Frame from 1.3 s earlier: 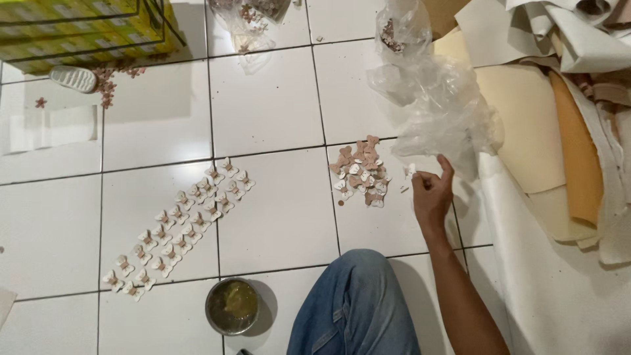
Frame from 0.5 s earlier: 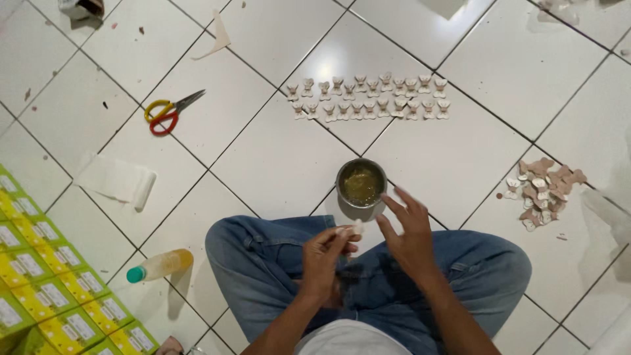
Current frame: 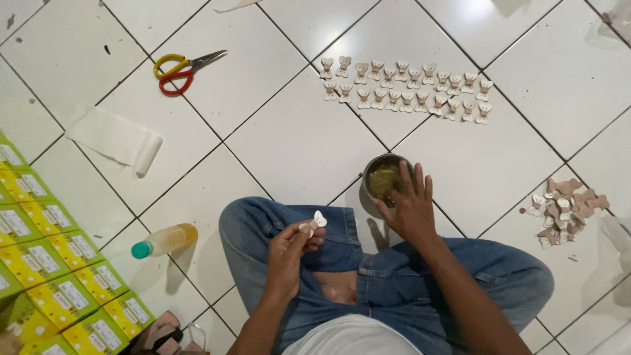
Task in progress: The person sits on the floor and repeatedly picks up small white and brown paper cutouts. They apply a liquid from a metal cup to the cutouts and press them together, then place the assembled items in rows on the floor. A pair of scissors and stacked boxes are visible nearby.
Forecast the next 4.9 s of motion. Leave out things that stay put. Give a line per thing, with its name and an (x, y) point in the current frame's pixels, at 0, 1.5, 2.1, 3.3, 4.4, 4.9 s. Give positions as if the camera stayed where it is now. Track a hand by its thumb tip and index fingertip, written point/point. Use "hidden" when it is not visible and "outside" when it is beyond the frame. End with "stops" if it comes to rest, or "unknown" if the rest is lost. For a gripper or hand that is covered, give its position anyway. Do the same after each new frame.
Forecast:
white and brown bow-shaped cutout: (314, 224) (357, 222) (338, 224) (346, 231) (334, 223) (343, 225)
left hand: (307, 228)/(317, 223) (345, 222)/(359, 221) (331, 224)/(345, 217) (337, 228)/(353, 227) (324, 222)/(339, 216) (334, 224)/(349, 217)
right hand: (377, 205)/(389, 193) (382, 252)/(378, 232) (379, 201)/(389, 183) (374, 257)/(360, 238) (384, 209)/(390, 200) (366, 243)/(350, 224)

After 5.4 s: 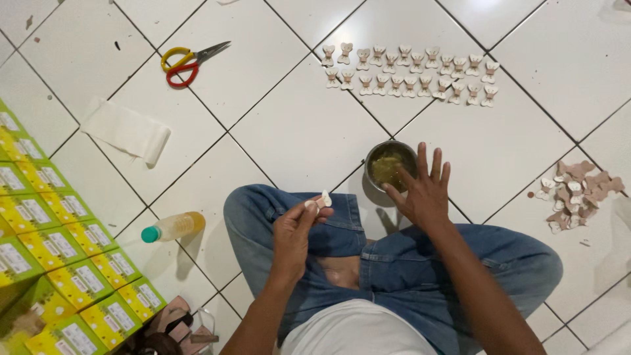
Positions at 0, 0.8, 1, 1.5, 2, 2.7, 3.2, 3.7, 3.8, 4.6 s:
white and brown bow-shaped cutout: (319, 203) (346, 201) (351, 204) (352, 207) (343, 204) (319, 165) (316, 74) (318, 70) (317, 69) (314, 56)
left hand: (313, 205)/(324, 198) (336, 208)/(345, 198) (342, 211)/(351, 199) (342, 211)/(352, 202) (332, 207)/(344, 199) (311, 167)/(317, 162) (313, 76)/(316, 79) (317, 83)/(319, 86) (316, 83)/(318, 90) (400, 155)/(393, 169)
right hand: (386, 189)/(400, 169) (383, 230)/(372, 211) (370, 229)/(351, 209) (370, 234)/(354, 214) (394, 195)/(402, 185) (416, 201)/(418, 185) (440, 202)/(449, 186) (445, 210)/(453, 198) (445, 211)/(452, 197) (489, 208)/(520, 196)

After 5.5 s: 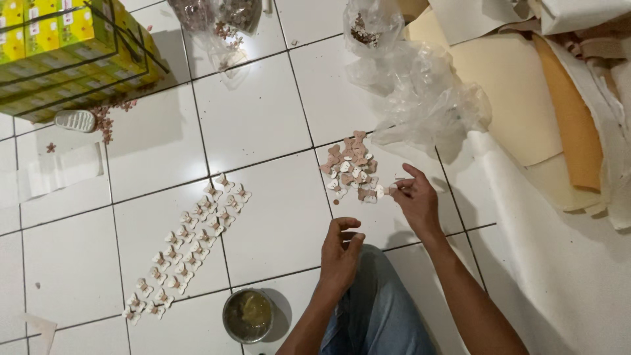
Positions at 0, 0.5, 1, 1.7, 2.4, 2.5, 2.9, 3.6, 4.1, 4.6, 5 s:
white and brown bow-shaped cutout: (385, 190) (313, 281) outside outside outside outside outside outside outside outside outside
left hand: (358, 231)/(358, 227) (302, 291)/(311, 284) outside outside/(272, 349) outside outside outside outside outside outside outside
right hand: (389, 190)/(401, 164) (320, 269)/(312, 243) (300, 297)/(293, 274) outside (285, 347)/(264, 320) (288, 351)/(264, 336) outside (299, 296)/(286, 276) (306, 281)/(307, 262) outside outside

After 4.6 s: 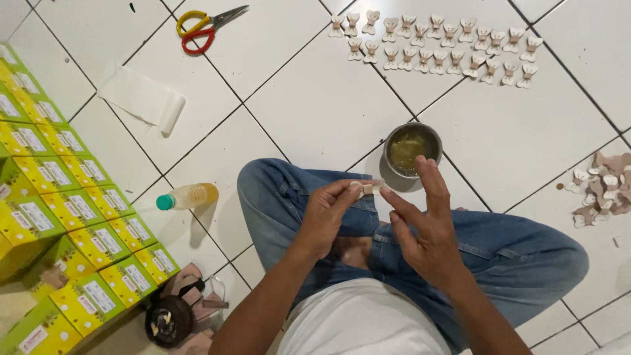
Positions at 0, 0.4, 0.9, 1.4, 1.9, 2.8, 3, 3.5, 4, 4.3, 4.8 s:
white and brown bow-shaped cutout: (367, 188) (370, 191) (349, 181) (353, 179) (361, 181) (340, 171) (351, 171) (365, 180) stops
left hand: (358, 186)/(372, 183) (360, 188)/(376, 184) (339, 181)/(355, 181) (344, 179)/(359, 178) (351, 181)/(367, 183) (326, 178)/(336, 174) (340, 177)/(349, 177) (357, 184)/(367, 175) (352, 182)/(365, 175) stops
right hand: (394, 216)/(383, 195) (392, 218)/(378, 196) (395, 189)/(403, 165) (405, 189)/(413, 182) (393, 210)/(377, 188) (398, 179)/(411, 171) (404, 184)/(411, 179) (383, 204)/(365, 185) (387, 209)/(371, 191) (409, 183)/(416, 170) (399, 202)/(394, 186)

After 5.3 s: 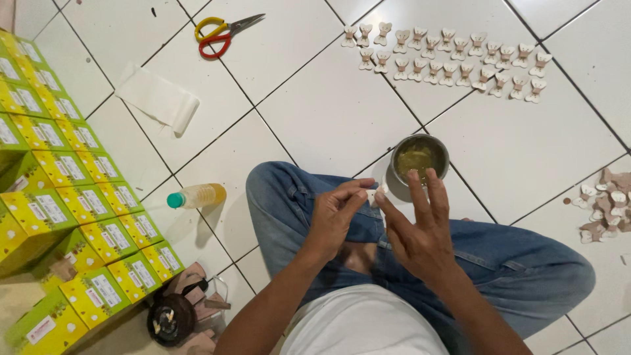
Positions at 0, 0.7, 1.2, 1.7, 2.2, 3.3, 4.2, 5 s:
white and brown bow-shaped cutout: (377, 195) (340, 95) (350, 70) (351, 66) (352, 58) stops
white and brown bow-shaped cutout: hidden hidden hidden hidden hidden (533, 253) (357, 197) (377, 189)
left hand: (364, 192)/(376, 192) (338, 98)/(338, 99) (345, 81)/(347, 82) (349, 78)/(348, 88) (316, 88)/(316, 106) (467, 203)/(466, 203) (348, 199)/(357, 195) (368, 191)/(382, 191)
right hand: (390, 219)/(377, 198) (472, 203)/(482, 186) (470, 220)/(483, 204) (467, 220)/(475, 207) (435, 198)/(457, 178) (532, 252)/(568, 262) (393, 189)/(408, 167) (404, 226)/(393, 205)

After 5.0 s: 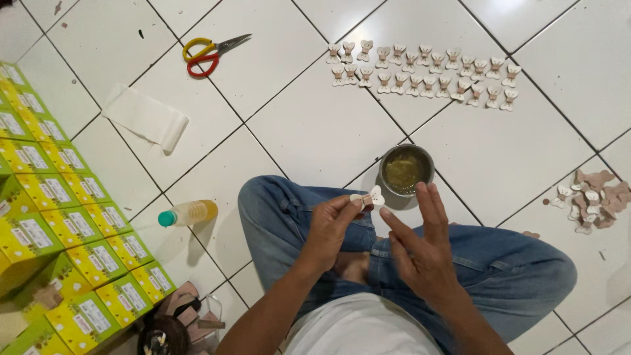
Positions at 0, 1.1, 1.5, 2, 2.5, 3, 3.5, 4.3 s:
white and brown bow-shaped cutout: (368, 199) (320, 190) (346, 195) (363, 212) (363, 212) (346, 201) (356, 207) (357, 208)
left hand: (359, 202)/(373, 201) (314, 193)/(325, 184) (337, 197)/(349, 193) (356, 213)/(370, 208) (354, 215)/(367, 211) (339, 206)/(350, 196) (348, 209)/(361, 205) (347, 210)/(359, 207)
right hand: (396, 234)/(385, 214) (388, 187)/(403, 168) (402, 205)/(408, 199) (392, 229)/(374, 212) (389, 236)/(373, 217) (393, 193)/(404, 171) (404, 220)/(400, 209) (410, 214)/(403, 194)

